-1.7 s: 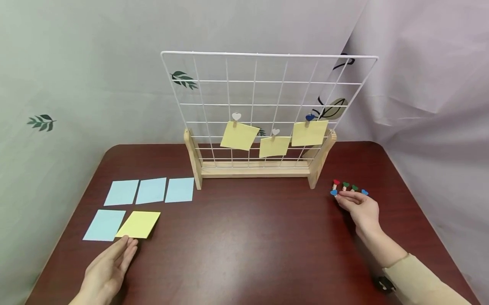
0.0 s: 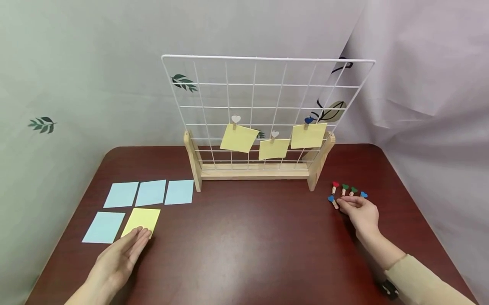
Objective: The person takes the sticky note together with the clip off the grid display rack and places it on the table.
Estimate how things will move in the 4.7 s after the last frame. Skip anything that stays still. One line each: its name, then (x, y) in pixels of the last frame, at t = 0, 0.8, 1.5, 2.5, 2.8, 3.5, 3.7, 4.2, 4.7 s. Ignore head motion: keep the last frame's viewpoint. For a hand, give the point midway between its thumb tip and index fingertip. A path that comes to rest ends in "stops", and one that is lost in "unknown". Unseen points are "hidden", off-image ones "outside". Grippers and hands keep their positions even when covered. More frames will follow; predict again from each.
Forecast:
left hand: (131, 231) (160, 193) (185, 158) (214, 138) (216, 136) (221, 133) stops
right hand: (339, 202) (338, 186) (309, 155) (254, 137) (243, 133) (233, 120) (232, 119) (228, 116) (228, 115)

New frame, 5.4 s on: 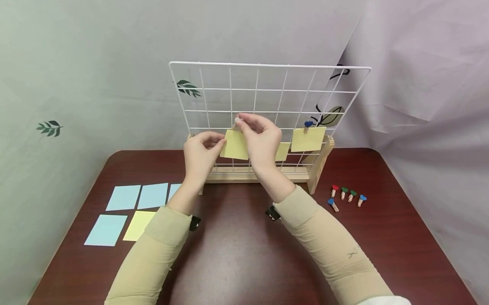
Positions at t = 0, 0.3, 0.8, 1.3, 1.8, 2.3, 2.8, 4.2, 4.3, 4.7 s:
yellow sticky note: (236, 145) (234, 145) (231, 151) (228, 157) (226, 163) (225, 168) (223, 174) (203, 199) (200, 201) (195, 212)
white heart clip: (236, 124) (238, 124) (244, 127) (248, 134) (249, 141) (253, 149) (255, 155) (274, 178) (276, 179) (283, 181)
left hand: (220, 137) (216, 138) (212, 145) (209, 153) (208, 158) (207, 165) (206, 170) (185, 195) (183, 197) (176, 208)
right hand: (234, 115) (237, 116) (243, 121) (247, 128) (248, 136) (252, 144) (254, 150) (273, 174) (275, 175) (282, 178)

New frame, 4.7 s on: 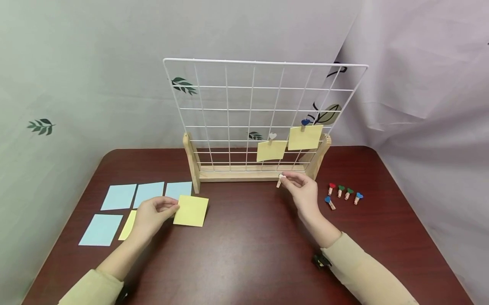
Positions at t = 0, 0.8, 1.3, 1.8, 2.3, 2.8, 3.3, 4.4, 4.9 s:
yellow sticky note: (191, 211) (184, 222) (179, 225) stops
white heart clip: (280, 180) (302, 188) (317, 191) (333, 194) (344, 201) (342, 204) stops
left hand: (173, 207) (165, 222) (159, 225) (156, 224) (152, 225) (152, 225) (152, 225) (167, 215) (183, 206)
right hand: (279, 176) (301, 186) (317, 188) (334, 190) (345, 197) (341, 202) (342, 204) (341, 192) (334, 182)

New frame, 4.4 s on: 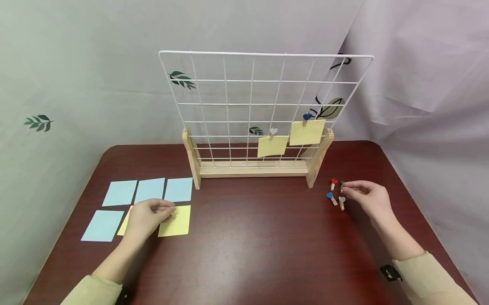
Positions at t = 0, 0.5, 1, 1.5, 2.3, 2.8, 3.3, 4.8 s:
left hand: (167, 211) (184, 203) (202, 195) (216, 181) (239, 166) (249, 158) (252, 156) (255, 153)
right hand: (343, 188) (336, 178) (321, 173) (305, 168) (288, 154) (281, 143) (279, 137) (273, 131)

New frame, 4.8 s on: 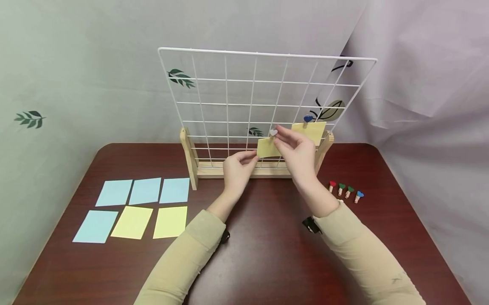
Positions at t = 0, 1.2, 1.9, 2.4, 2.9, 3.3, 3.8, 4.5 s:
yellow sticky note: (269, 147) (268, 148) (269, 150) (264, 152) (253, 155) (246, 160) (239, 164) (225, 174)
pale pink heart clip: (273, 135) (272, 135) (273, 134) (276, 134) (281, 135) (284, 138) (287, 143) (290, 155)
left hand: (254, 154) (256, 152) (255, 153) (247, 156) (237, 160) (228, 164) (221, 169) (206, 181)
right hand: (273, 132) (270, 129) (272, 127) (276, 127) (282, 130) (284, 132) (288, 138) (290, 150)

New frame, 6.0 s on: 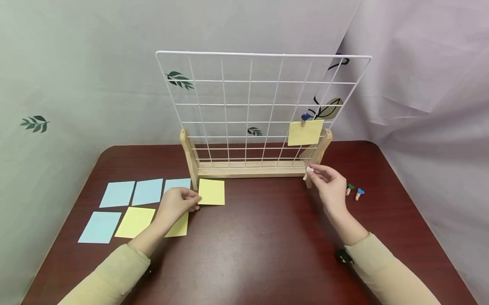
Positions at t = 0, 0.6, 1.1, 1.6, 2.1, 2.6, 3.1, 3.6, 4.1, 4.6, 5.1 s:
pale pink heart clip: (308, 173) (319, 179) (327, 184) (340, 190) (348, 200) (351, 207) stops
left hand: (194, 200) (194, 202) (194, 202) (194, 202) (194, 201) (204, 197) (211, 195) (216, 193) (221, 190) (226, 188) (240, 184)
right hand: (308, 168) (318, 175) (325, 181) (339, 188) (349, 198) (351, 205) (353, 203) (354, 201) (353, 197) (349, 189) (341, 175)

